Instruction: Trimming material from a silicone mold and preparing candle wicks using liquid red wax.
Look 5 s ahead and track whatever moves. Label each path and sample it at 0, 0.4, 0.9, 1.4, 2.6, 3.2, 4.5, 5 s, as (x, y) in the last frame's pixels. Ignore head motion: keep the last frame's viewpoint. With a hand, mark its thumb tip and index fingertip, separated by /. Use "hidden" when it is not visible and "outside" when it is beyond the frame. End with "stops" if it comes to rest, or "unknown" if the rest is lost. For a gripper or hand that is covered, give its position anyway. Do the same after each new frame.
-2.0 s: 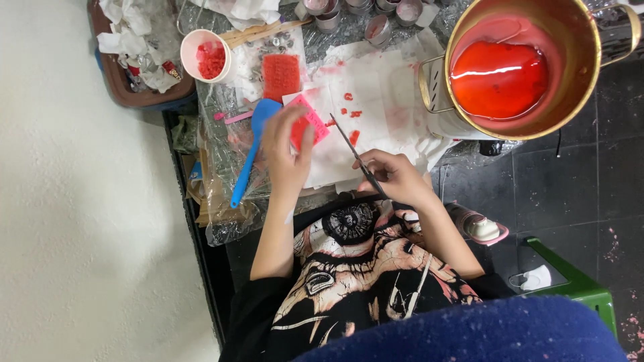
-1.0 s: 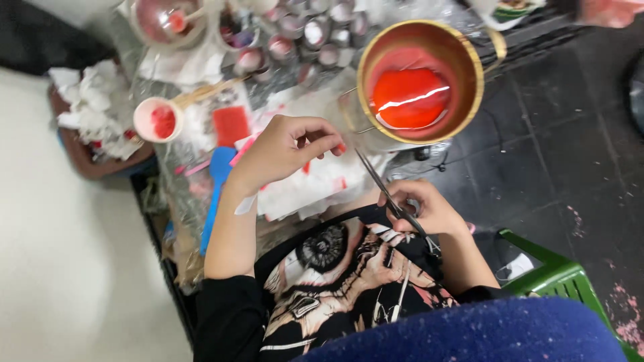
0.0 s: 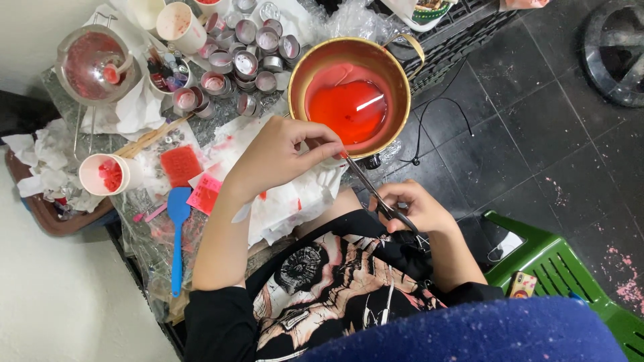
black-handled scissors: (373, 191) (372, 190) (374, 185) (373, 176) (370, 178) (367, 172) (387, 186) (386, 183)
small red wax letter: (342, 154) (344, 153) (348, 136) (349, 126) (353, 117) (350, 122) (342, 147) (344, 146)
left hand: (338, 149)/(341, 147) (340, 149)/(342, 145) (342, 139)/(344, 130) (344, 132)/(344, 119) (351, 118)/(350, 110) (342, 126)/(346, 114) (336, 146)/(342, 141) (336, 146)/(343, 141)
right hand: (390, 231)/(375, 209) (387, 228)/(373, 208) (377, 220)/(372, 202) (368, 210)/(370, 190) (362, 205)/(371, 187) (358, 206)/(363, 183) (391, 215)/(389, 196) (391, 212)/(390, 195)

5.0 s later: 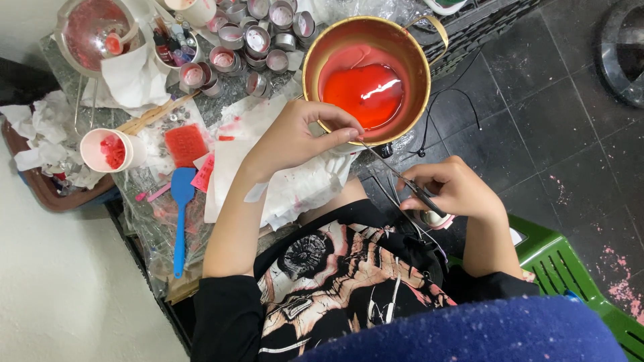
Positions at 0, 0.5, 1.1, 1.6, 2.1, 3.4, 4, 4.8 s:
black-handled scissors: (399, 176) (399, 173) (420, 161) (381, 127) (352, 127) (347, 62) (291, 161) (279, 163)
small red wax letter: (360, 136) (358, 127) (345, 113) (325, 132) (301, 140) hidden hidden (257, 158)
white paper sheet: (226, 175) (226, 175) (226, 175) (226, 175) (226, 175) (224, 197) (221, 201) (186, 230)
left hand: (352, 136)/(358, 131) (351, 131)/(356, 126) (337, 117)/(345, 109) (317, 139)/(323, 127) (289, 147)/(290, 137) (236, 194)/(226, 191) (237, 196)/(219, 179) (234, 164)/(232, 155)
right hand: (403, 207)/(403, 189) (401, 202)/(403, 176) (404, 200)/(408, 174) (327, 150)/(355, 127) (304, 148)/(328, 127) (357, 94)/(362, 72) (272, 192)/(278, 163) (268, 192)/(277, 171)

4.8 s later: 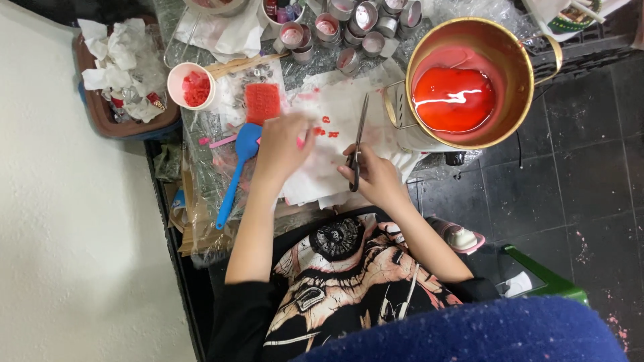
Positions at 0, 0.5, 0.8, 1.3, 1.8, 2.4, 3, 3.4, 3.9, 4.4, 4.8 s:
black-handled scissors: (357, 146) (364, 164) (368, 159) (368, 160) (368, 158) (366, 176) (384, 205) (470, 125) (450, 113) (336, 136) (336, 130)
red wax-coated silicone mold: (263, 103) (263, 103) (263, 103) (263, 103) (269, 104) (347, 160) (364, 167) (371, 164) (359, 152) stops
red wax letter strip: (318, 131) (318, 131) (318, 131) (318, 131) (318, 131) (318, 131) (318, 131) (318, 131) (315, 138) (308, 149) (310, 160)
left hand: (312, 134)/(313, 126) (347, 87)/(342, 68) (348, 76)/(336, 58) (355, 78)/(351, 54) (270, 109)/(248, 91) (346, 161)/(339, 139) (361, 181)/(351, 155) (360, 180)/(356, 156) (316, 142)/(313, 138) (301, 147)/(298, 151) (307, 157)/(304, 160)
right hand: (339, 170)/(351, 154) (349, 187)/(358, 170) (352, 182)/(360, 167) (352, 182)/(360, 167) (354, 180)/(361, 166) (356, 184)/(363, 176) (376, 219)/(374, 199) (427, 143)/(439, 126) (407, 131)/(419, 117) (320, 161)/(328, 146) (316, 156)/(322, 141)

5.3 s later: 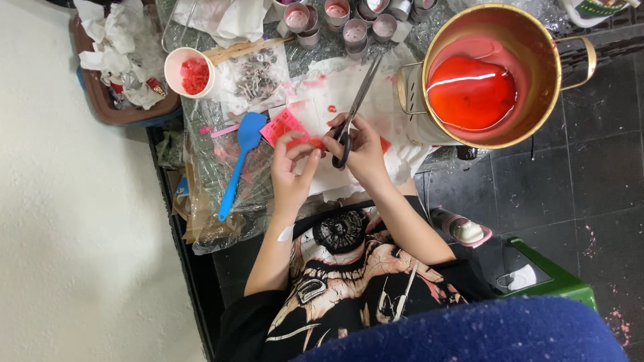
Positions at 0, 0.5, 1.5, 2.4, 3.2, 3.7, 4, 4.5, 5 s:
black-handled scissors: (350, 117) (355, 115) (352, 183) (354, 185) (359, 192) (361, 190) (362, 186) (366, 190) (367, 190)
red wax letter strip: (318, 144) (317, 144) (321, 141) (324, 143) (328, 153) (331, 152) (335, 147) (337, 151) (337, 154)
left hand: (320, 154)/(303, 135) (312, 147)/(304, 133) (312, 138)/(309, 120) (317, 140)/(313, 122) (325, 144)/(328, 131) (327, 145)/(331, 121) (335, 156)/(322, 138) (331, 160)/(332, 146) (330, 159)/(333, 145)
right hand: (325, 140)/(333, 125) (333, 138)/(337, 125) (353, 211)/(346, 196) (361, 213)/(349, 201) (369, 225)/(359, 209) (370, 220)/(365, 207) (369, 217)/(364, 202) (372, 225)/(365, 208) (371, 220)/(371, 207)

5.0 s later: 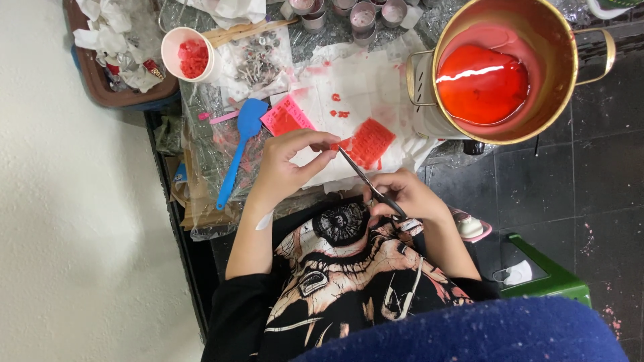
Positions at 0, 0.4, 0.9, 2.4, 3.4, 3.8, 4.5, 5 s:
left hand: (332, 151)/(335, 137) (330, 154)/(336, 143) (328, 157)/(336, 149) (338, 156)/(331, 137) (332, 156)/(331, 113) (336, 158)/(335, 117) (338, 160)/(327, 124) (338, 152)/(329, 120)
right hand: (371, 213)/(371, 200) (382, 221)/(370, 204) (378, 221)/(372, 206) (370, 214)/(374, 196) (375, 220)/(379, 199) (377, 221)/(377, 204) (374, 223)/(376, 205) (372, 219)/(375, 200)

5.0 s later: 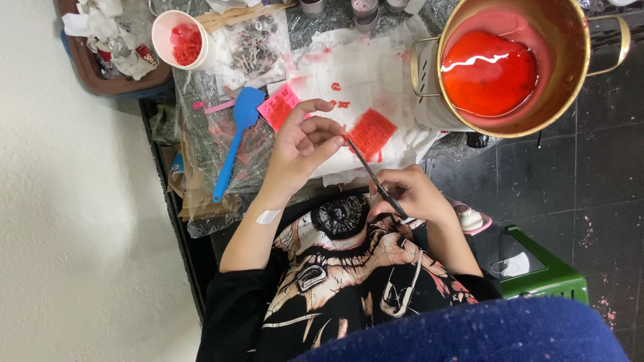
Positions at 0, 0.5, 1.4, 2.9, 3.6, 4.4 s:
black-handled scissors: (373, 178) (372, 176) (372, 173) (362, 119) (376, 138) (377, 138)
red wax letter strip: (345, 138) (344, 138) (346, 136) (326, 130) (327, 100) hidden
left hand: (339, 143)/(330, 108) (338, 142)/(328, 103) (340, 142)/(330, 102) (321, 136)/(316, 110) (321, 107)/(323, 97) (323, 108)/(321, 104)
right hand: (372, 212)/(376, 192) (370, 210)/(376, 189) (367, 205)/(376, 185) (344, 138)/(341, 137) (371, 147)/(360, 157) (369, 148)/(361, 157)

